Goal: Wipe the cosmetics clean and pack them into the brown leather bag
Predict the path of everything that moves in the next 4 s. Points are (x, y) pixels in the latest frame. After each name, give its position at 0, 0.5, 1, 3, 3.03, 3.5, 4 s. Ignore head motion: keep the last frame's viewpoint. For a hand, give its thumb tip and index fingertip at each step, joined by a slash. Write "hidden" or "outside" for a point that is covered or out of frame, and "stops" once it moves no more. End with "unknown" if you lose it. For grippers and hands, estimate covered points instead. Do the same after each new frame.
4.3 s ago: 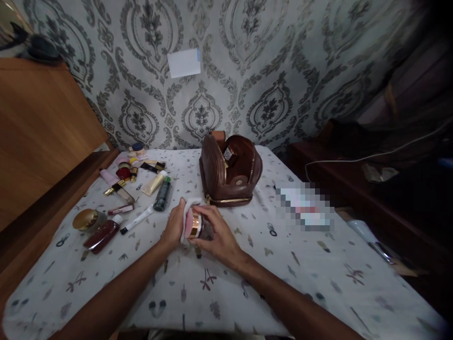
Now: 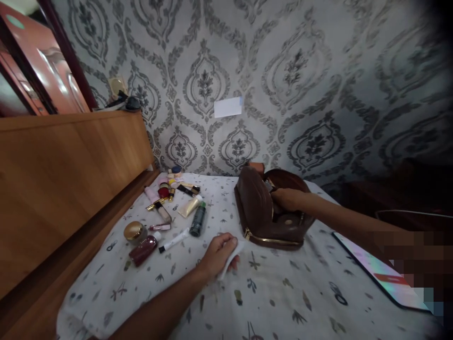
white wipe: (231, 258) (208, 235) hidden hidden hidden (217, 260) (220, 264)
frosted jar with gold lid: (135, 232) (135, 232) hidden (223, 243) (224, 244) (217, 259) (227, 248)
left hand: (239, 236)/(235, 250) (214, 217)/(214, 228) (144, 228)/(142, 221) unknown

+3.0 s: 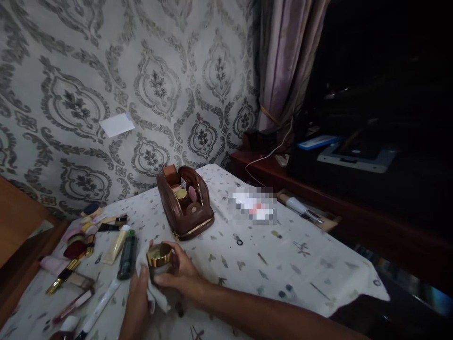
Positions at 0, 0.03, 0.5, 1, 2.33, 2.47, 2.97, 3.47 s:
white wipe: hidden hidden (147, 289) (149, 292) (144, 276) (143, 270) (134, 267) (132, 263)
frosted jar with gold lid: (161, 260) (162, 259) (158, 281) (159, 264) (157, 263) (159, 270) (152, 282) (161, 268)
right hand: (154, 284)/(160, 247) (155, 280)/(160, 249) (152, 286)/(151, 274) (158, 262)/(153, 251) (152, 269)/(161, 261) (154, 265)/(162, 269) (148, 279)/(151, 285) (144, 304)/(149, 267)

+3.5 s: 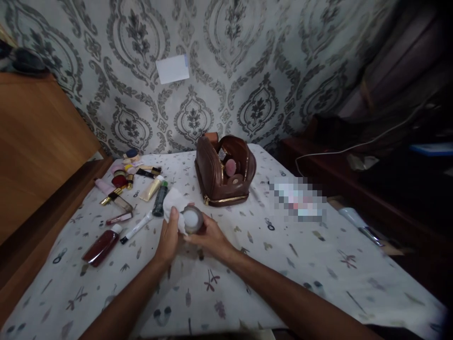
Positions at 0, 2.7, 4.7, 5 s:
white wipe: (174, 207) hidden (194, 224) (195, 221)
frosted jar with gold lid: (192, 220) (233, 164) hidden (227, 173)
right hand: (183, 241)/(185, 215) (235, 163)/(228, 160) (227, 173)/(227, 178) (230, 166)/(224, 162)

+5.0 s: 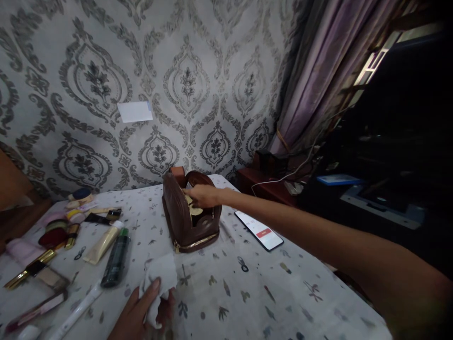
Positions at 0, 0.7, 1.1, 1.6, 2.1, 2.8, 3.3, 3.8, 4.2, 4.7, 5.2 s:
white wipe: (160, 282) (159, 283) (160, 282) (158, 280) (128, 264) (23, 310) (43, 296) (39, 286) (141, 269) (128, 288) (129, 290)
pink lip gloss tube: (37, 312) (37, 312) (37, 312) (37, 312) (37, 312) hidden hidden (74, 270) (157, 267) (143, 281) (145, 294)
left hand: (161, 288)/(163, 291) (158, 277)/(164, 293) (161, 276)/(170, 294) (158, 278)/(166, 282) (127, 264)/(133, 285) (23, 320)/(12, 337) (50, 303)/(24, 323) (70, 286)/(67, 296) (144, 276)/(144, 260) (140, 286)/(142, 269) unknown
right hand: (196, 203)/(190, 199) (206, 206)/(198, 202) (198, 193)/(195, 192) (186, 280)/(176, 277) (134, 300)/(129, 282) (132, 313)/(130, 302) (140, 314)/(131, 314) (129, 320)/(127, 309) (141, 298)/(146, 287) (153, 296)/(146, 285) (153, 297)/(143, 279)

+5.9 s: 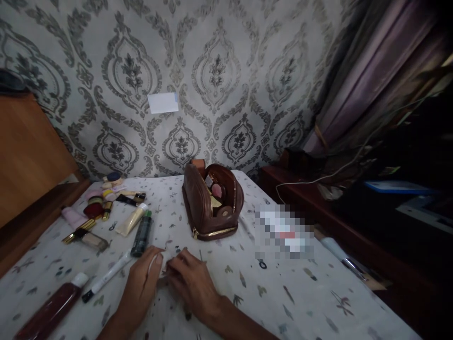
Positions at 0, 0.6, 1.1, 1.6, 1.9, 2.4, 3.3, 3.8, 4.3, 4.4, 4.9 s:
white wipe: (162, 264) (156, 275) (164, 262) (159, 268) (164, 275) (155, 264) (153, 262) (159, 266) (157, 266) (153, 260) (162, 277)
pink lip gloss tube: (167, 264) (164, 261) (166, 266) (169, 269) (177, 258) (165, 280) (162, 278) (168, 267) (166, 270) (164, 275) (170, 259)
left hand: (159, 255)/(167, 257) (158, 251)/(166, 245) (159, 259)/(170, 241) (164, 263)/(169, 262) (169, 274)/(174, 274) (160, 258)/(164, 255) (158, 255)/(163, 251) (163, 260)/(167, 256) (162, 260)/(166, 257) (158, 255)/(162, 249) (168, 270)/(172, 270)
right hand: (171, 276)/(165, 272) (158, 279)/(162, 258) (167, 260)/(169, 236) (169, 258)/(169, 242) (176, 248)/(177, 236) (166, 265)/(165, 259) (166, 266)/(159, 264) (171, 258)/(166, 254) (170, 262)/(168, 241) (168, 266)/(165, 245) (173, 256)/(173, 242)

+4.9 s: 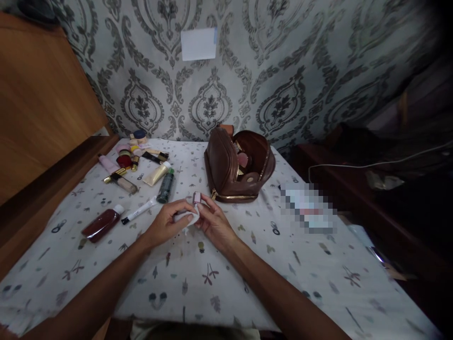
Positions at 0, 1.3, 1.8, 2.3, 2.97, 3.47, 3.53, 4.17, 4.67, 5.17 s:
white wipe: (188, 217) (185, 216) (186, 213) (180, 209) (187, 214) (186, 215) (186, 215) (186, 216) (185, 213) (184, 210)
pink lip gloss tube: (197, 205) (200, 205) (201, 205) (192, 212) (265, 145) hidden hidden hidden hidden hidden
left hand: (194, 213)/(197, 215) (191, 211)/(194, 211) (192, 211)/(195, 206) (185, 202)/(187, 204) (192, 208)/(194, 212) (189, 207)/(188, 208) (189, 209)/(189, 209) (188, 213)/(189, 210) unknown
right hand: (198, 204)/(197, 194) (202, 201)/(204, 193) (202, 203)/(206, 198) (190, 220)/(188, 211) (261, 148)/(258, 144) (254, 161)/(251, 158) (253, 160)/(250, 158) (258, 158)/(253, 160) (246, 161)/(251, 169) (200, 243)/(217, 246)

